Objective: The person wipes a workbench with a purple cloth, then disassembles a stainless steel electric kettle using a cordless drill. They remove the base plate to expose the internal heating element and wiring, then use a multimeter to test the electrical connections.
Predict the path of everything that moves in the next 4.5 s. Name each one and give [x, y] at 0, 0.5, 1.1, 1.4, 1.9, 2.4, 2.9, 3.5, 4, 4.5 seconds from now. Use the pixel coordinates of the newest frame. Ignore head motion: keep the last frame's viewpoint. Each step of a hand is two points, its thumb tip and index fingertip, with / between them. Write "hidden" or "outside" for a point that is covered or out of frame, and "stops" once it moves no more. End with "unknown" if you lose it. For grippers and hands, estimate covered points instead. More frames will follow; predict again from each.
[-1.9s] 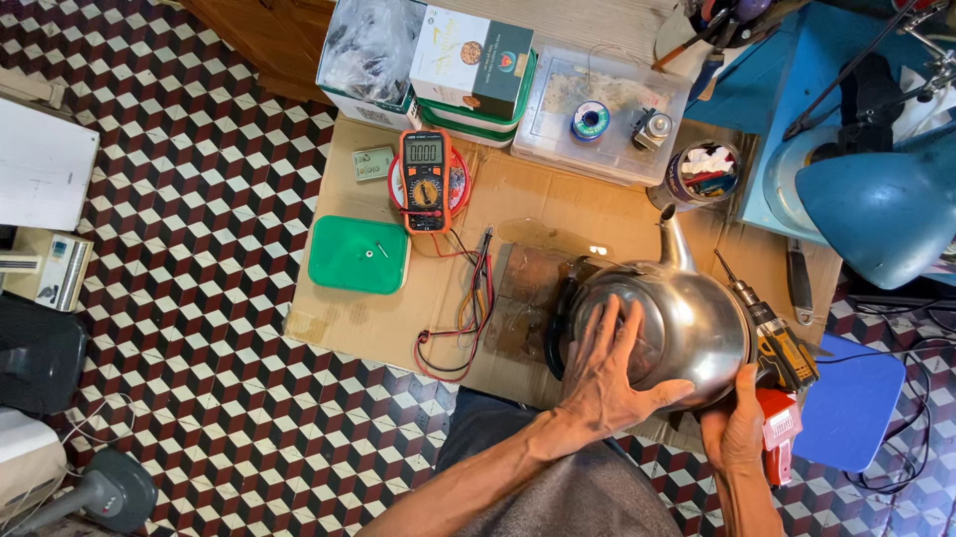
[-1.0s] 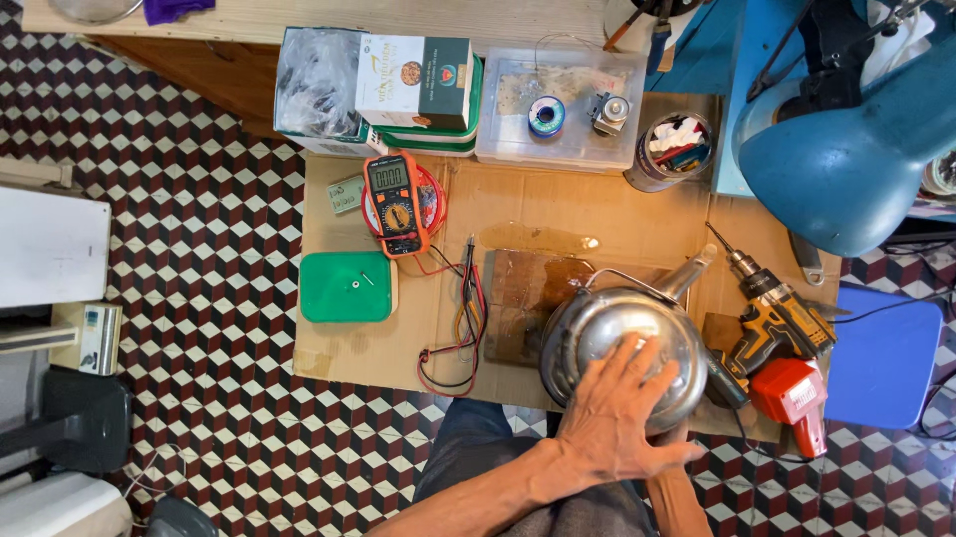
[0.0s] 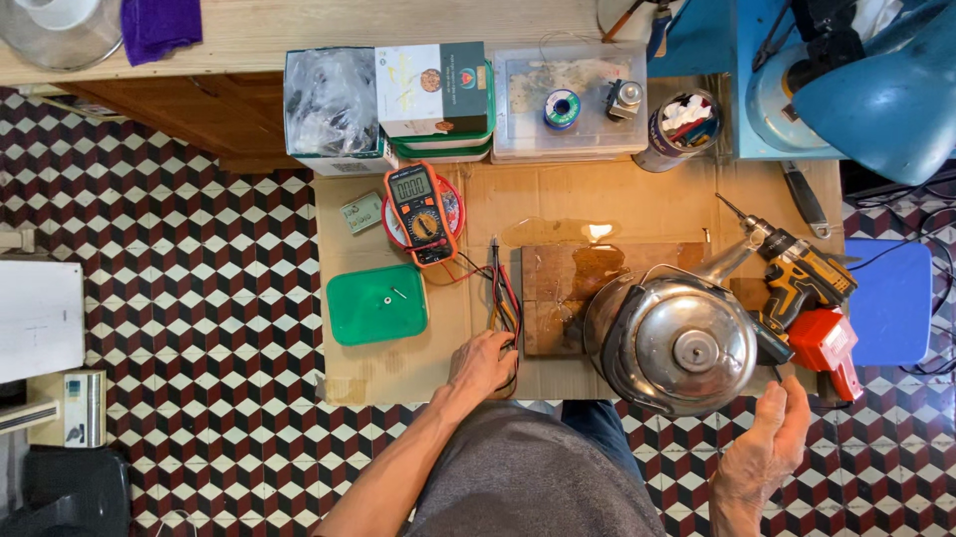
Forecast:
stainless steel electric kettle: [672, 340] [672, 340] [672, 340] [672, 340] [672, 340] [672, 340] [672, 340] [672, 340] [687, 368] [677, 394]
round steel kettle lid: [693, 349] [693, 349] [693, 349] [693, 349] [693, 349] [693, 349] [693, 349] [693, 349] [693, 349] [716, 416]
purple cloth: [161, 27] [161, 27] [161, 27] [161, 27] [161, 27] outside outside [327, 310] [448, 370] [566, 284]
red and black multimeter leads: [503, 316] [485, 320] [460, 311] [430, 298] [486, 338] stops
left hand: [515, 355]/[510, 335] [489, 308]/[494, 287] [470, 335]/[461, 318] [442, 368]/[430, 347] [290, 243]/[290, 233] outside [193, 16]/[190, 18] [288, 306]/[307, 289] [413, 362]/[423, 350] [549, 304]/[539, 280]
right hand: [778, 393]/[786, 381] [697, 381]/[719, 359] [625, 357]/[632, 335] [621, 336]/[618, 319] [492, 338]/[503, 310] [448, 344]/[467, 332] [447, 373]/[467, 369] [579, 390]/[612, 386] [622, 355]/[649, 346] [736, 434]/[717, 436]

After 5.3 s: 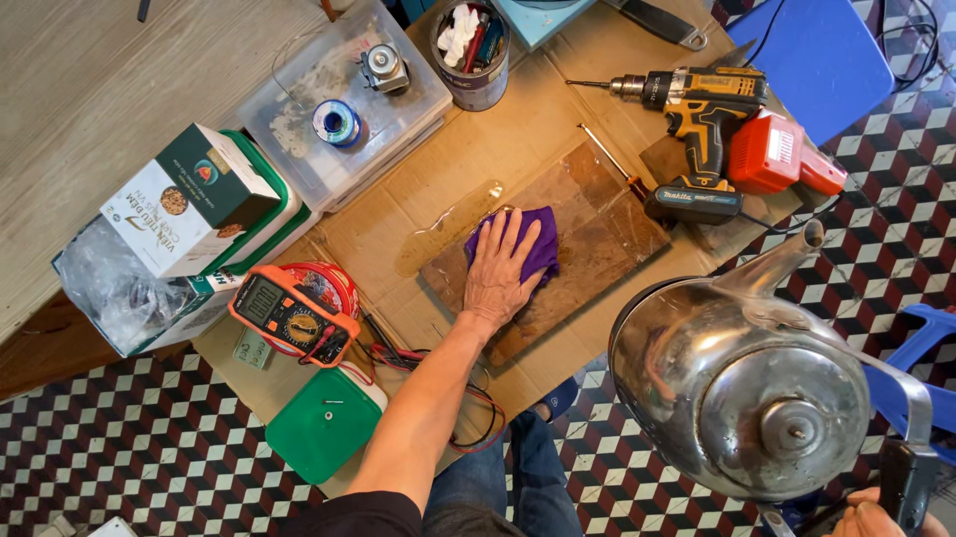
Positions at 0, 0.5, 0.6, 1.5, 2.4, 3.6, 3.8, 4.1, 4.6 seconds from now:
stainless steel electric kettle: hidden hidden hidden [732, 409] [720, 391] [693, 370] [695, 377] [690, 387] [687, 402]
round steel kettle lid: hidden hidden hidden [777, 440] [763, 416] [731, 390] [733, 400] [728, 410] [725, 426]
purple cloth: [518, 242] [523, 250] [523, 242] [526, 287] [539, 229] [387, 203] [395, 210] [395, 197] [459, 133]
left hand: [545, 273]/[538, 220] [538, 243]/[526, 206] [540, 236]/[525, 196] [538, 300]/[552, 260] [553, 250]/[577, 219] [422, 256]/[415, 234] [423, 260]/[418, 240] [424, 249]/[420, 233] [471, 199]/[478, 170]

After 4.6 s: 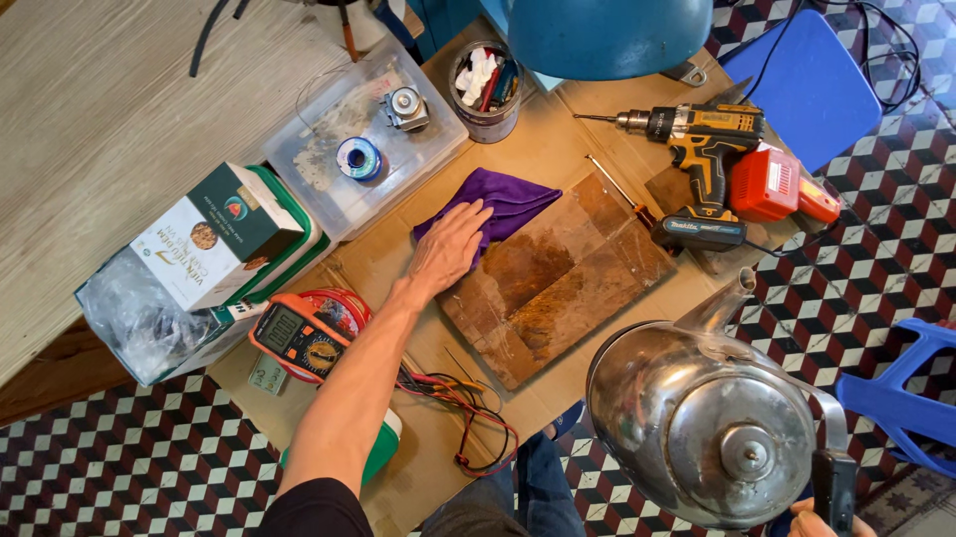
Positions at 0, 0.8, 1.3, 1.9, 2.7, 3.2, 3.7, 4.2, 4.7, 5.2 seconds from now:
stainless steel electric kettle: [701, 422] [707, 415] [694, 405] [660, 388] [652, 378] [641, 373] [650, 384] [677, 391] [706, 431] [712, 416]
round steel kettle lid: [741, 447] [744, 439] [730, 426] [694, 405] [684, 394] [675, 388] [682, 402] [717, 409] [750, 452] [759, 437]
purple cloth: [493, 207] [456, 244] [436, 255] [439, 260] [428, 295] [432, 294] [528, 197] [535, 214] [581, 265] [570, 239]
left hand: [483, 229]/[489, 201] [455, 273]/[473, 258] [428, 286]/[437, 263] [422, 302]/[436, 273] [450, 342]/[423, 294] [442, 327]/[431, 292] [497, 230]/[528, 205] [529, 243]/[530, 228] [573, 257]/[557, 230] [573, 271]/[576, 224]
right hand: [811, 490]/[797, 484] [819, 449]/[772, 440] [775, 471]/[795, 458] [756, 459]/[758, 448] [747, 459]/[735, 430] [745, 458]/[725, 428] [745, 482]/[736, 449] [788, 472]/[779, 454] [822, 511]/[811, 503] [846, 504]/[831, 490]

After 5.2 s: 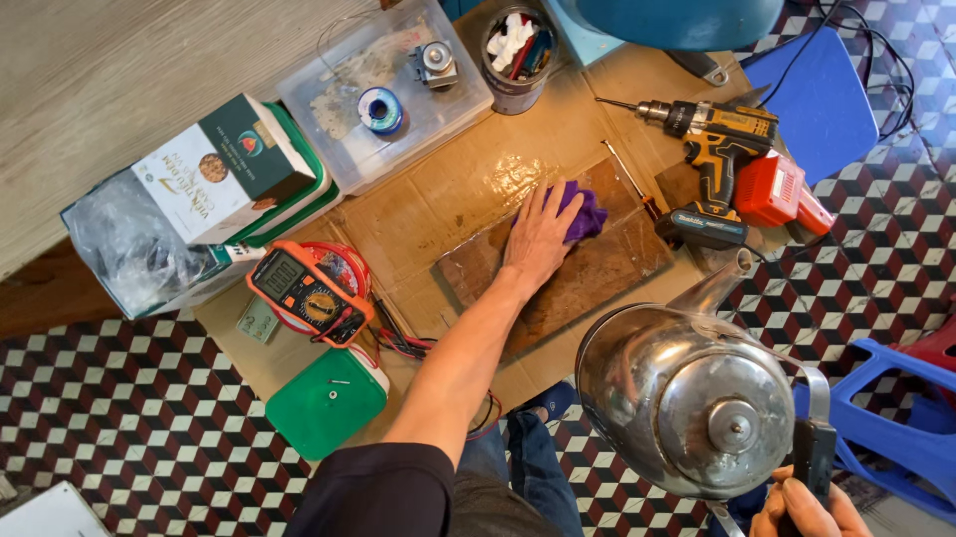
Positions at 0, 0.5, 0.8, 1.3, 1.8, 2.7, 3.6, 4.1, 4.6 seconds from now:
stainless steel electric kettle: [684, 400] [676, 371] [651, 352] [651, 357] [644, 355] [656, 372] [648, 404] [641, 389] [632, 370]
round steel kettle lid: [726, 422] [725, 382] [695, 359] [692, 363] [688, 362] [689, 391] [681, 429] [678, 410] [674, 385]
purple cloth: [571, 212] [515, 313] [414, 296] [405, 293] [388, 284] [452, 223] [515, 173] [496, 178] [405, 266]
left hand: [569, 245]/[578, 197] [517, 332]/[533, 295] [414, 290]/[414, 278] [450, 309]/[423, 272] [428, 305]/[415, 273] [476, 252]/[492, 238] [566, 208]/[561, 162] [542, 206]/[537, 171] [452, 271]/[426, 235]
right hand: [800, 488]/[787, 475] [798, 419]/[786, 413] [776, 402]/[764, 393] [768, 413]/[755, 402] [763, 404]/[745, 389] [755, 455]/[745, 432] [737, 479]/[728, 472] unknown

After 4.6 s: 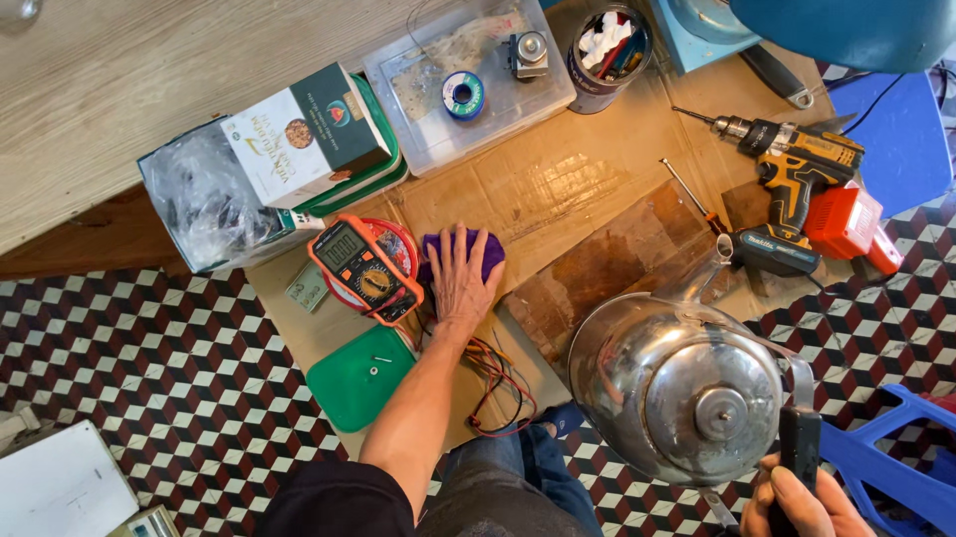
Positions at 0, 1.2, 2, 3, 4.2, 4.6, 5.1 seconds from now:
stainless steel electric kettle: [675, 389] [741, 485] [760, 475] [675, 334] [666, 329] stops
round steel kettle lid: [715, 410] [778, 504] [768, 478] [683, 331] [666, 306] [666, 309] [716, 339]
purple cloth: [462, 255] [494, 285] [605, 263] [541, 343] stops
left hand: [502, 267]/[483, 227] [468, 293]/[464, 267] [578, 281]/[604, 250] [639, 384]/[599, 315] [687, 384]/[606, 308] [686, 384]/[609, 307] [679, 384]/[593, 321]
right hand: [788, 477]/[771, 458] outside outside/[807, 524] [781, 307]/[756, 296] [658, 253]/[664, 241] [662, 250]/[671, 245] [737, 338]/[727, 286]

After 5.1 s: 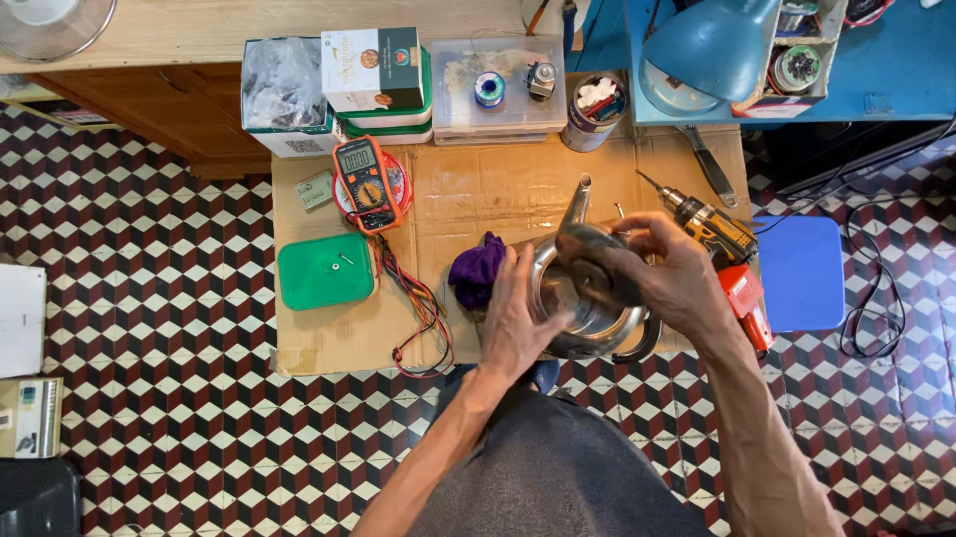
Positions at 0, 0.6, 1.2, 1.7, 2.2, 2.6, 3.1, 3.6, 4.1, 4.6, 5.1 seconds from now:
stainless steel electric kettle: [586, 298] [586, 298] [583, 300] [585, 304] [612, 318] [603, 315] [596, 307] [585, 300] [587, 291] [578, 272] [620, 316]
round steel kettle lid: [600, 267] [486, 234] [432, 302] [452, 302] [456, 287] [450, 286] [447, 266] [379, 66] [258, 22] [264, 75] [264, 75]
left hand: [571, 315]/[524, 248] [461, 246]/[471, 239] [412, 315]/[422, 307] [431, 314]/[443, 305] [436, 297]/[444, 288] [440, 295]/[441, 283] [441, 269]/[435, 259] [370, 71]/[355, 80] [252, 35]/[256, 39] [267, 88]/[255, 88] [466, 266]/[466, 251]
right hand: [609, 255]/[616, 229] [587, 328]/[598, 294] [597, 366]/[587, 342] [595, 371]/[591, 357] [596, 399]/[607, 370] [584, 394]/[598, 365] [578, 377]/[590, 350] [565, 353]/[578, 324] [553, 323]/[567, 295] [549, 342]/[564, 316] [578, 398]/[606, 385]

